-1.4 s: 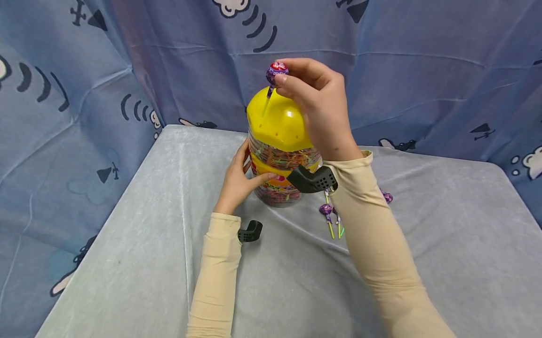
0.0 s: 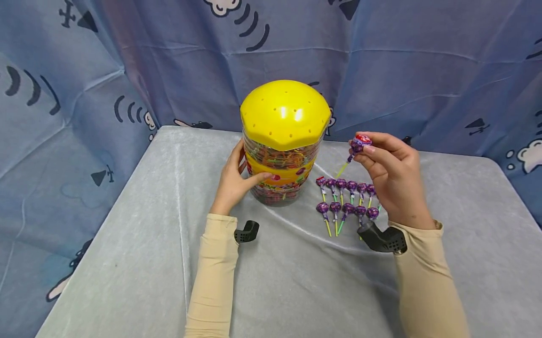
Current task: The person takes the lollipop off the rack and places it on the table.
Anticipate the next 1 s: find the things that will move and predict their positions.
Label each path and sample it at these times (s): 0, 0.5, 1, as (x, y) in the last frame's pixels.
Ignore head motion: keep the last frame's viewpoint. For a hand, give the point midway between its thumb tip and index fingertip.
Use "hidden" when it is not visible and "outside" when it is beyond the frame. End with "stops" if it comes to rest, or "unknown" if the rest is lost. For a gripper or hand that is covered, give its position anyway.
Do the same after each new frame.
purple wrapped lollipop: (357, 147) (375, 169) (394, 195)
right hand: (371, 141) (388, 162) (407, 191)

